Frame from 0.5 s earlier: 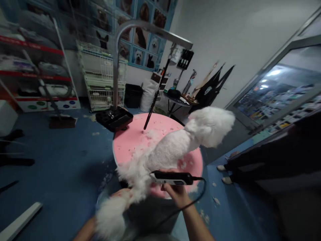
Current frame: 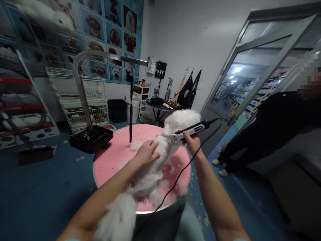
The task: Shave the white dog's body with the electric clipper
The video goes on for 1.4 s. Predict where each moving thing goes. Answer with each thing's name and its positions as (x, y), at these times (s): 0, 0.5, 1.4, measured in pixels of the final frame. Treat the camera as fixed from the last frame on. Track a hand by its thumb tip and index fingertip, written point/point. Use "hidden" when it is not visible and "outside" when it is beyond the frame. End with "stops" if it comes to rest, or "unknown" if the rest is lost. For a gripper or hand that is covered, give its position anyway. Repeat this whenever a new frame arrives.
black and white electric clipper: (191, 131) (185, 128) (172, 115)
white fluffy dog: (156, 155) (161, 150) (160, 152)
left hand: (156, 153)/(157, 146) (155, 154)/(155, 154) (157, 156)/(159, 156)
right hand: (181, 131)/(179, 133) (174, 134)/(175, 133) (167, 120)/(172, 119)

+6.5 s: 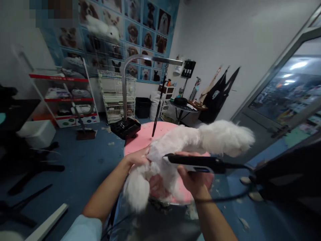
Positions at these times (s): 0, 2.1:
black and white electric clipper: (195, 163) (146, 194)
white fluffy dog: (176, 145) (170, 150)
left hand: (152, 167)/(161, 147) (156, 149)/(164, 152)
right hand: (173, 165)/(173, 157) (142, 182)/(148, 174)

